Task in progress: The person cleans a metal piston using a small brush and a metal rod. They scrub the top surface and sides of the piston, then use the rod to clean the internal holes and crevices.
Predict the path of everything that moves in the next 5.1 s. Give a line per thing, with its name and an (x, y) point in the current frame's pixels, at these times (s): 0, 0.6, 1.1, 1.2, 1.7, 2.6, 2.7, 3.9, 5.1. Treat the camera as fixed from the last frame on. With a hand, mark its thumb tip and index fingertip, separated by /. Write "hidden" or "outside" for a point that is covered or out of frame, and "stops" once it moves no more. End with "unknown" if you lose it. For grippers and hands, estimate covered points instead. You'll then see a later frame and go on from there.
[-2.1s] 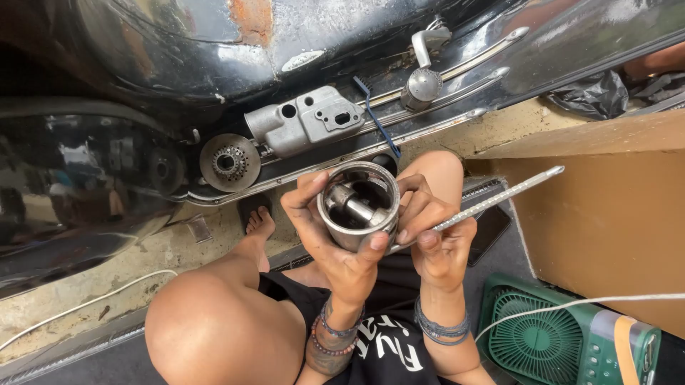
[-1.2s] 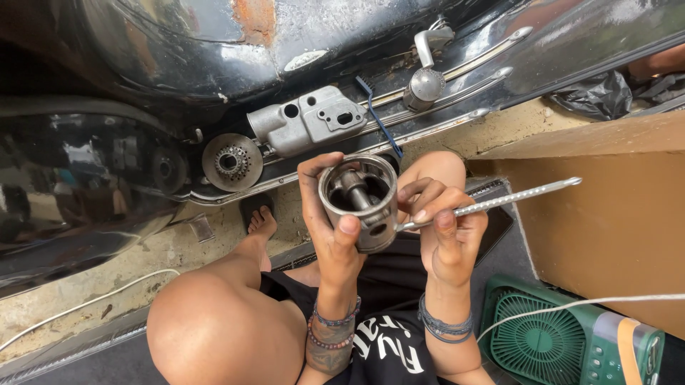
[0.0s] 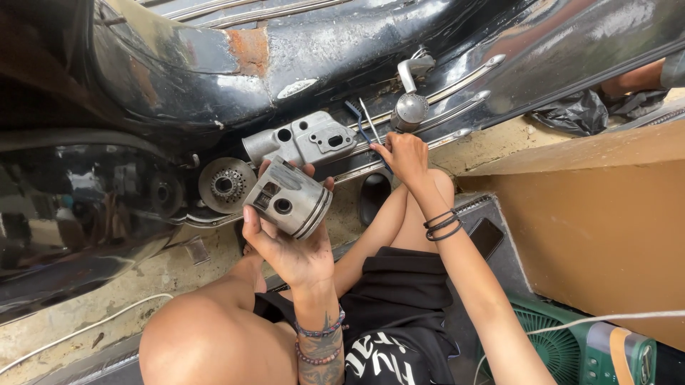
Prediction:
metal piston: (289, 199) (309, 214) (336, 222) (341, 221) (342, 235) (376, 238) (370, 245) (355, 238) (331, 187)
small blue brush: (361, 126) (339, 156) (354, 281) (353, 288) (346, 297) (397, 297) (417, 277) (401, 305) hidden
left hand: (246, 207)/(267, 164) (279, 228)/(295, 162) (343, 239)/(337, 167) (360, 246)/(347, 175) (370, 255)/(349, 196) (402, 267)/(388, 197) (386, 273)/(386, 195) (350, 244)/(366, 189) (294, 187)/(324, 164)
right hand: (371, 147)/(392, 153) (394, 160)/(392, 153) (415, 268)/(428, 246) (404, 279)/(429, 253) (407, 277)/(427, 254) (433, 269)/(456, 248) (447, 256)/(467, 241) (428, 289)/(445, 257) (427, 223)/(414, 218)

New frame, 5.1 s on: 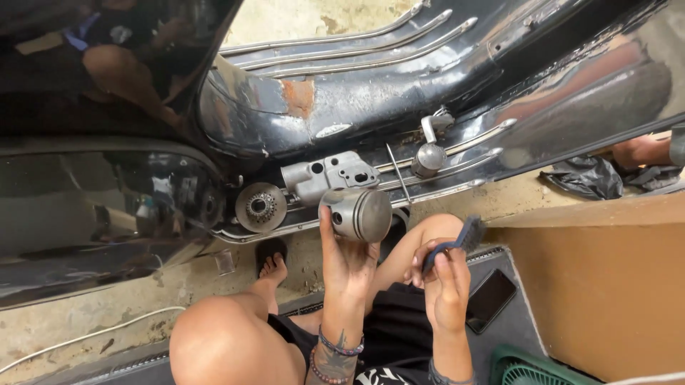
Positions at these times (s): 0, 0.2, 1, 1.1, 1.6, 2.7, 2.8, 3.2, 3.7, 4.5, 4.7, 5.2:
metal piston: (356, 215) (367, 215) (366, 242) (363, 239) (373, 242) (373, 262) (379, 268) (383, 276) (379, 275) (387, 278) (390, 271) (394, 274)
small blue brush: (447, 246) (455, 240) (428, 256) (426, 258) (443, 255) (450, 279) (451, 271) (466, 267) (460, 277) (465, 270) (453, 285) (468, 268)
left hand: (325, 209)/(351, 195) (334, 215)/(352, 190) (343, 242)/(373, 209) (338, 243)/(372, 205) (342, 231)/(387, 207) (361, 261)/(387, 228) (371, 267)/(395, 236) (375, 280)/(405, 247) (375, 283)/(399, 247) (375, 279)/(409, 251) (387, 270)/(407, 245) (379, 282)/(403, 228)
right hand: (439, 255)/(428, 251) (416, 262)/(428, 225) (434, 259)/(422, 236) (435, 263)/(421, 239) (435, 259)/(436, 247) (422, 314)/(436, 276) (419, 307)/(436, 269) (438, 297)/(462, 269) (422, 313)/(454, 281) (438, 302)/(464, 272) (423, 319)/(452, 289) (448, 297)/(466, 270)

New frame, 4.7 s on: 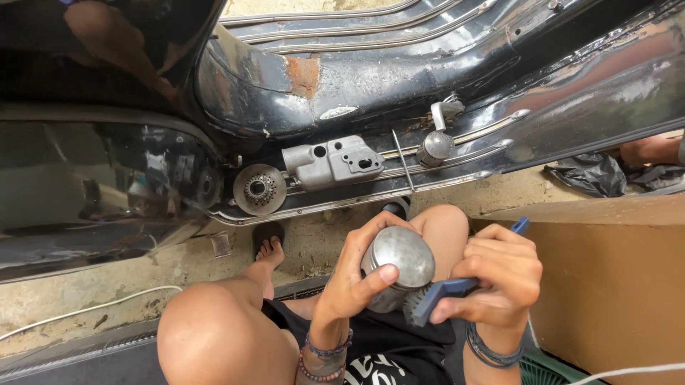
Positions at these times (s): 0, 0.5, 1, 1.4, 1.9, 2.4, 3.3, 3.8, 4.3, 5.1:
metal piston: (397, 266) (402, 271) (404, 258) (372, 258) (376, 229) (376, 240) (363, 242) (373, 243) (375, 245) (357, 254)
small blue brush: (462, 283) (478, 267) (444, 289) (494, 232) (419, 256) (415, 258) (429, 256) (420, 258) (425, 259) (410, 294)
left hand: (397, 267)/(415, 239) (389, 280)/(413, 221) (408, 267)/(409, 207) (333, 238)/(400, 215) (365, 221)/(389, 192) (360, 230)/(395, 205) (324, 209)/(392, 206) (358, 227)/(396, 207) (367, 238)/(392, 207) (334, 244)/(380, 213)
right hand: (430, 319)/(460, 287) (458, 296)/(475, 267) (413, 322)/(441, 288) (500, 240)/(499, 235) (421, 258)/(427, 248) (422, 260)/(426, 255) (441, 264)/(447, 247) (426, 266)/(433, 251) (430, 268)/(437, 251) (408, 296)/(408, 287)

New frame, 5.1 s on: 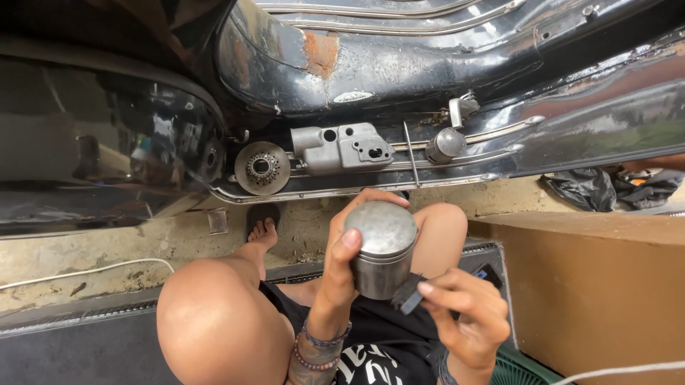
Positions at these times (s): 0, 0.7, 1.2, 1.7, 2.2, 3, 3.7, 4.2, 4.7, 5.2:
metal piston: (380, 248) (399, 245) (397, 242) (407, 245) (400, 246) (391, 239) (405, 243) (400, 240) (374, 232) (366, 226)
small blue brush: (423, 293) (445, 272) (443, 266) (468, 267) (458, 274) (450, 268) (464, 265) (448, 273) (439, 194) (431, 131)
left hand: (361, 235)/(404, 207) (392, 250)/(413, 205) (398, 246)/(402, 201) (413, 268)/(406, 186) (400, 265)/(413, 206) (402, 247)/(400, 198) (419, 245)/(419, 205) (411, 241)/(414, 200) (352, 217)/(378, 188) (346, 213)/(371, 183)
right hand: (420, 294)/(422, 286) (448, 273)/(448, 267) (439, 275)/(443, 264) (453, 275)/(453, 261) (444, 283)/(441, 266) (433, 276)/(434, 263) (448, 270)/(446, 260) (426, 282)/(432, 266) (421, 173)/(425, 173) (413, 147)/(416, 123)

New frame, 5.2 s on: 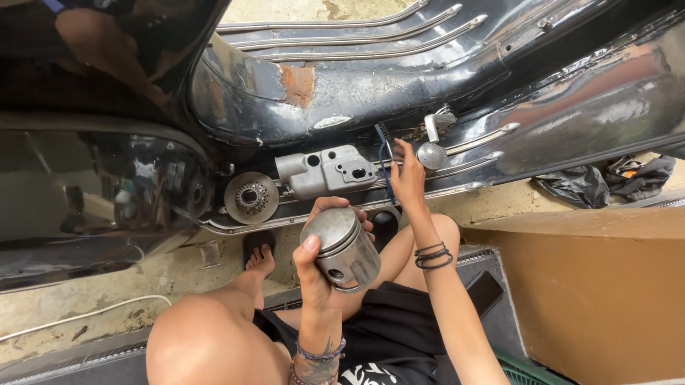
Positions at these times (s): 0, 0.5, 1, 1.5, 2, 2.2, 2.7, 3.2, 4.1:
metal piston: (340, 249) (348, 249) (350, 254) (355, 266) (373, 299) (384, 308) (382, 310) (388, 315) (410, 322)
twisted metal rod: (393, 171) (393, 171) (398, 179) (447, 235) (506, 384) outside outside (495, 382) outside
small blue brush: (385, 156) (381, 184) stops
left hand: (318, 239)/(344, 206) (325, 239)/(351, 207) (328, 242)/(353, 211) (315, 241)/(374, 221) (354, 328)/(394, 252) (361, 330)/(409, 263) (376, 337)/(405, 270) (379, 334)/(413, 272) (375, 301)/(428, 245)
right hand: (395, 163)/(395, 140) (401, 181)/(404, 170) (401, 193)/(400, 183) (450, 269)/(440, 223) (476, 325)/(471, 305) (482, 335)/(484, 322) (497, 370)/(488, 343) (492, 369)/(483, 341) (536, 374)/(514, 338)

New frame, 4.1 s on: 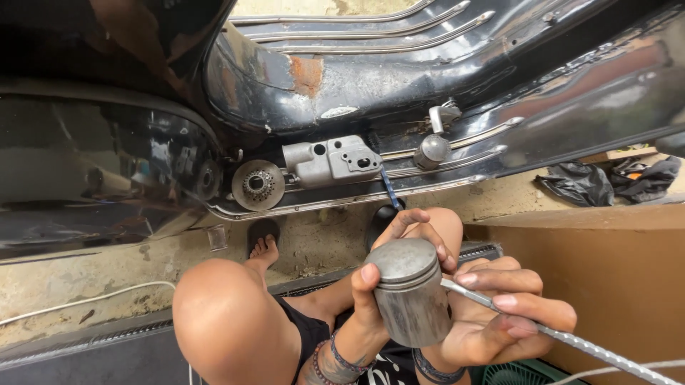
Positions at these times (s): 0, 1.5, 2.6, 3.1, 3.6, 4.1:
metal piston: (408, 291) (443, 331) (495, 157) (483, 129) (382, 300) outside
twisted metal rod: (562, 337) outside outside outside outside hidden
left hand: (374, 268)/(427, 221) outside/(459, 280) (489, 205)/(517, 114) (493, 168)/(506, 94) (358, 354)/(397, 237) outside
right hand: (525, 326)/(506, 300) outside/(528, 379) (645, 81)/(572, 111) (623, 82)/(554, 113) (632, 325)/(588, 300) outside/(426, 373)

